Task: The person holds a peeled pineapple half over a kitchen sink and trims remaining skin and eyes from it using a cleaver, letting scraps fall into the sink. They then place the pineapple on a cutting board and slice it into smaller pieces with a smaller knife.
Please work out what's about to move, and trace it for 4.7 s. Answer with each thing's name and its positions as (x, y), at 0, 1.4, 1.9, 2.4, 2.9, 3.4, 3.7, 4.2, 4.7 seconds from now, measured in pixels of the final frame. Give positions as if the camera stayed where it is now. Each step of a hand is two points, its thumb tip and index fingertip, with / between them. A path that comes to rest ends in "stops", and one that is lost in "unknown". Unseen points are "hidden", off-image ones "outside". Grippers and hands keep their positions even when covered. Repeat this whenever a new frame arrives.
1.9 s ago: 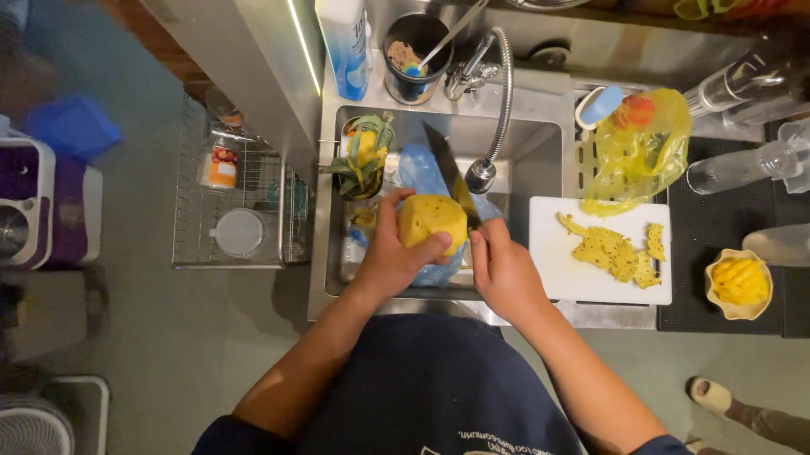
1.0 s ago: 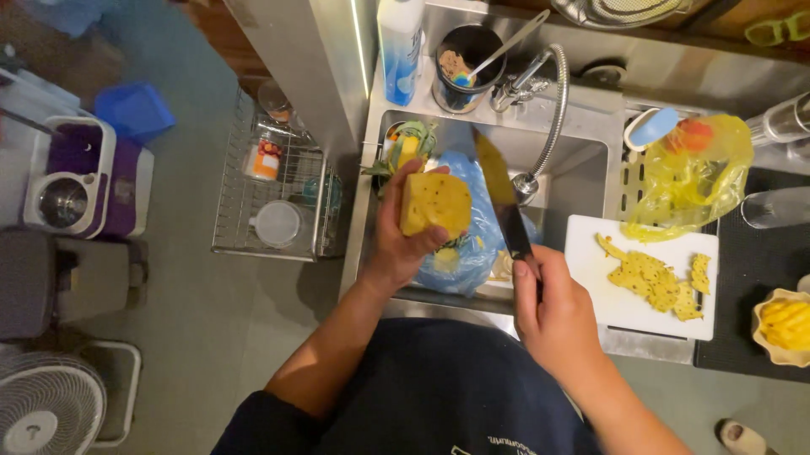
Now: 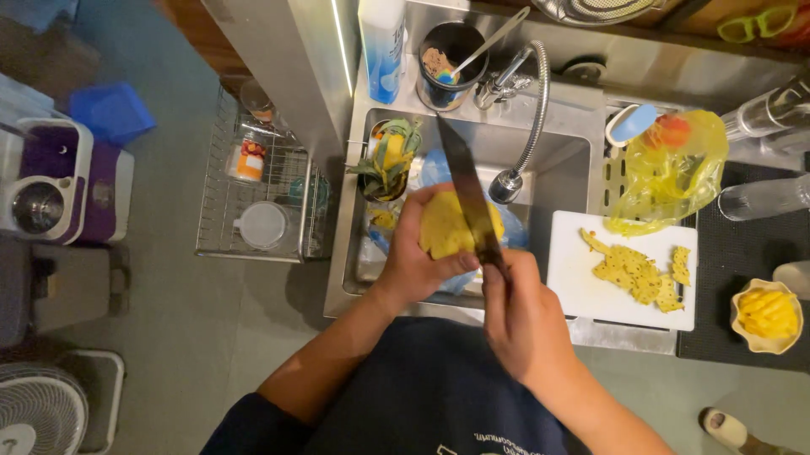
peeled pineapple half: (456, 226) (441, 217) (447, 220) (446, 217) (462, 227) (460, 225) (462, 227) (467, 235) (470, 238)
cleaver with wooden handle: (471, 196) (543, 181) (489, 206) (490, 209) (475, 233) (463, 223) (467, 227) (472, 222) (504, 189)
left hand: (477, 263)/(453, 191) (463, 247)/(438, 183) (464, 252)/(438, 187) (407, 205)/(429, 187) (471, 266)/(460, 193) (479, 270)/(458, 193) (482, 275)/(461, 196) (490, 284)/(463, 202) (490, 281)/(472, 207)
right hand: (491, 273)/(501, 259) (532, 238)/(528, 241) (508, 257)/(518, 254) (503, 276)/(509, 271) (505, 287)/(510, 272) (505, 294)/(510, 271) (503, 294)/(509, 273) (502, 285)/(509, 267) (519, 269)/(530, 266)

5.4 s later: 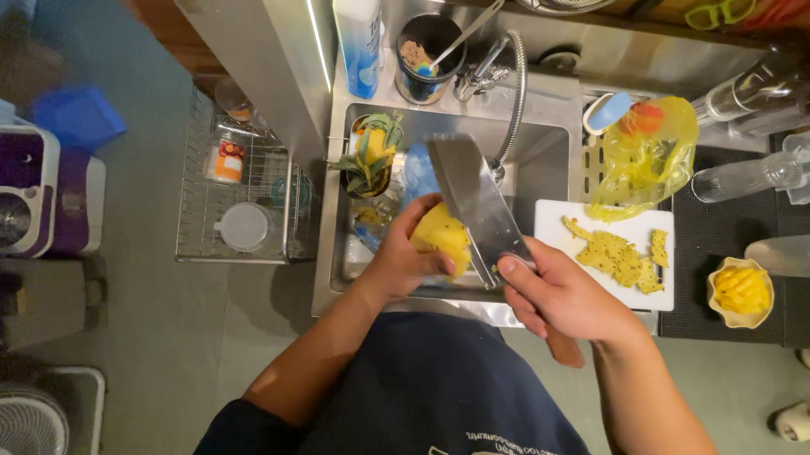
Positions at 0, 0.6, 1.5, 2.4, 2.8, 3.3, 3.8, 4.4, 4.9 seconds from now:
peeled pineapple half: (442, 238) (442, 225) (430, 222) (442, 235) (458, 248) (446, 248) (433, 233) (386, 213) (417, 218)
cleaver with wooden handle: (481, 212) (476, 203) (519, 197) (454, 228) (459, 211) (494, 207) (481, 191) (490, 161) (488, 182)
left hand: (451, 268)/(450, 200) (465, 263)/(434, 186) (401, 214)/(433, 188) (433, 255)/(447, 195) (460, 279)/(472, 216) (429, 251)/(457, 223) (438, 251)/(437, 210) (342, 201)/(403, 183) (429, 250)/(423, 181)
right hand: (508, 256)/(499, 266) (493, 258)/(502, 251) (518, 262)/(523, 263) (503, 276)/(505, 256) (493, 264)/(499, 248) (521, 254)/(518, 276) (505, 239)/(499, 253) (498, 220)/(505, 221) (502, 244)/(504, 241)

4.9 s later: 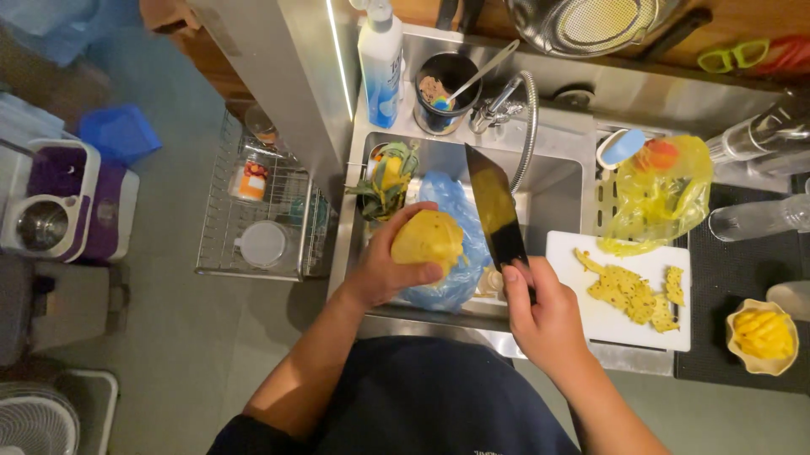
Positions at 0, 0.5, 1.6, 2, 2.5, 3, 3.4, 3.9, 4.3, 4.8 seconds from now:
peeled pineapple half: (428, 244) (452, 249) (433, 247) (438, 269) (443, 266) (442, 268) (441, 273) (449, 269) (448, 265) (450, 274)
cleaver with wooden handle: (497, 212) (494, 233) (539, 233) (524, 252) (462, 285) (466, 272) (455, 283) (458, 259) (533, 229) (510, 234)
left hand: (438, 275)/(435, 209) (475, 284)/(447, 215) (388, 227)/(442, 202) (407, 260)/(452, 231) (414, 265)/(457, 226) (418, 286)/(456, 229) (408, 289)/(468, 239) (442, 305)/(473, 239) (419, 270)/(469, 230) (421, 270)/(477, 239)
right hand: (509, 273)/(512, 270) (519, 301)/(525, 285) (538, 297)/(544, 305) (532, 313)/(538, 305) (511, 332)/(508, 310) (512, 319)/(513, 300) (506, 325)/(502, 298) (495, 305)/(499, 286) (530, 295)/(533, 283) (523, 292)/(520, 302)

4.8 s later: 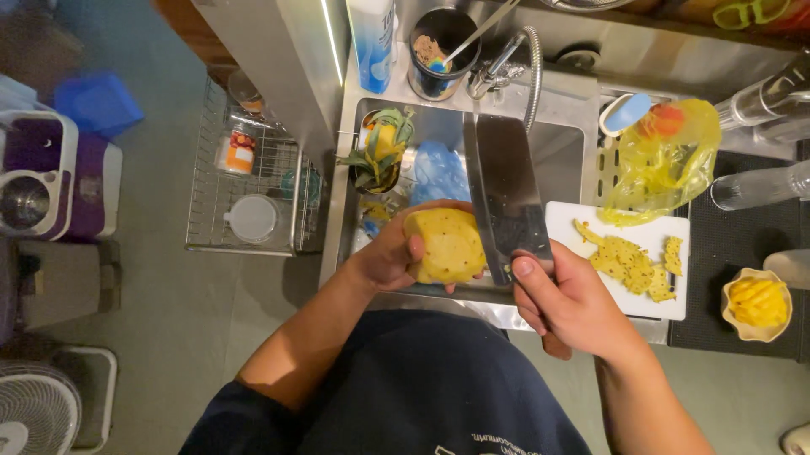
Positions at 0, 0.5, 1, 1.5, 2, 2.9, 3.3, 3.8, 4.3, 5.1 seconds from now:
peeled pineapple half: (445, 245) (459, 244) (427, 216) (428, 220) (446, 231) (441, 233) (446, 239) (431, 221) (456, 230) (452, 234)
cleaver with wooden handle: (508, 202) (486, 186) (448, 173) (446, 212) (462, 230) (493, 203) (483, 210) (524, 160) (479, 200) (476, 212)
left hand: (414, 242)/(473, 208) (435, 239)/(478, 209) (433, 203)/(433, 182) (403, 208)/(437, 182) (437, 232)/(467, 200) (422, 222)/(468, 205) (436, 228)/(469, 208) (453, 215)/(433, 187) (461, 218)/(440, 200) (461, 220)/(460, 206)
right hand: (521, 263)/(517, 273) (511, 251)/(506, 263) (471, 228)/(479, 217) (481, 263)/(487, 247) (477, 268)/(486, 255) (506, 260)/(495, 266) (513, 258)/(500, 262) (531, 212)/(527, 219) (507, 236)/(508, 228) (513, 265)/(513, 255)

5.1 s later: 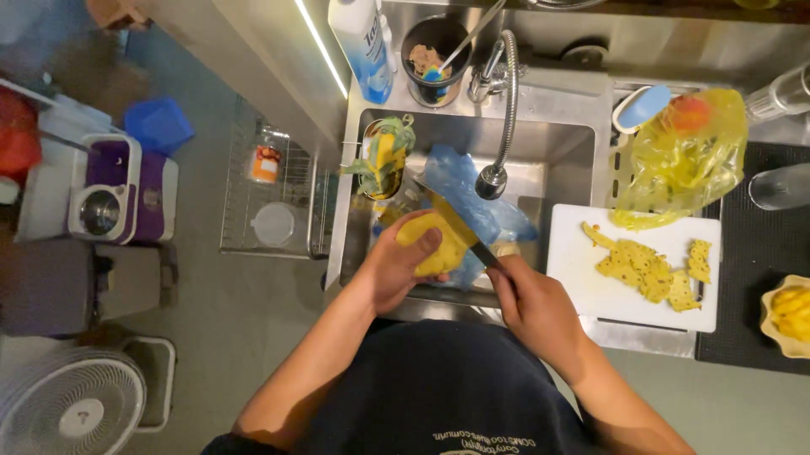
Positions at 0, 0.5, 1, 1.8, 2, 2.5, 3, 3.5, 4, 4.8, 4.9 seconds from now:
peeled pineapple half: (430, 244) (430, 256) (446, 262) (463, 257) (467, 261) (473, 269) (469, 271) (435, 252) (446, 257) (449, 276) (455, 277)
cleaver with wooden handle: (454, 222) (454, 233) (466, 265) (466, 263) (469, 260) (508, 223) (486, 230) (527, 168) (510, 173) (528, 176) (528, 182)
left hand: (434, 231)/(444, 215) (444, 256)/(430, 220) (439, 269)/(439, 228) (464, 267)/(459, 225) (481, 278)/(469, 230) (471, 277)/(479, 236) (475, 275)/(483, 246) (471, 280)/(424, 220) (480, 289)/(433, 224) (422, 274)/(435, 239) (446, 283)/(448, 239)
right hand: (491, 276)/(492, 266) (497, 279)/(499, 270) (520, 298)/(517, 281) (527, 302)/(527, 285) (517, 297)/(518, 280) (541, 272)/(534, 277) (525, 269)/(516, 275) (530, 225)/(529, 224) (512, 236)/(512, 227) (539, 230)/(533, 236) (544, 240)/(540, 248)

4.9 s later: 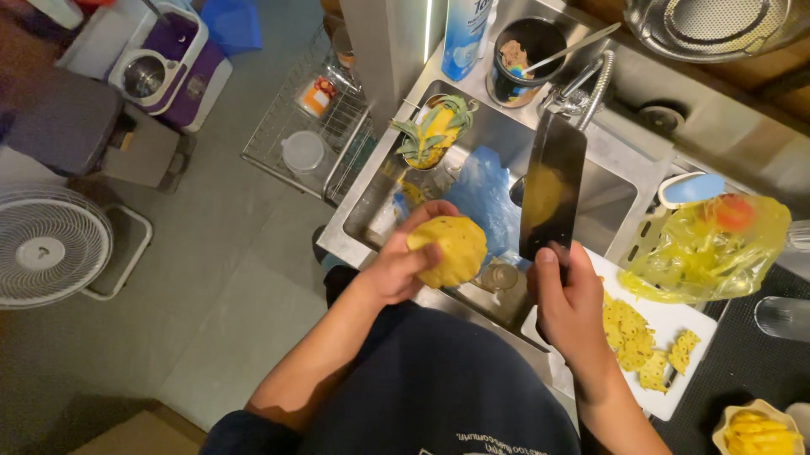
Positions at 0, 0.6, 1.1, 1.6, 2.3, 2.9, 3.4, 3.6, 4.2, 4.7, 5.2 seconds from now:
peeled pineapple half: (447, 250) (449, 235) (452, 241) (458, 251) (458, 256) (456, 250) (444, 250) (453, 250) (454, 249) (451, 241) (466, 250)
cleaver with wooden handle: (552, 192) (491, 224) (471, 247) (522, 216) (510, 220) (542, 192) (512, 215) (482, 240) (500, 221) (480, 241) (473, 233)
left hand: (437, 250)/(454, 214) (435, 248)/(457, 196) (431, 247)/(465, 203) (447, 261)/(473, 216) (448, 257)/(481, 222) (469, 265)/(470, 218) (448, 272)/(452, 204) (461, 278)/(457, 192) (463, 286)/(468, 198) (462, 270)/(462, 189) (479, 293)/(488, 213)
right hand: (544, 252)/(537, 260) (516, 288)/(519, 272) (503, 303)/(507, 281) (525, 291)/(525, 281) (523, 282)/(507, 274) (539, 251)/(530, 259) (524, 277)/(530, 266) (513, 277)/(519, 264) (521, 279)/(527, 266) (516, 294)/(518, 279) (500, 290)/(505, 277)

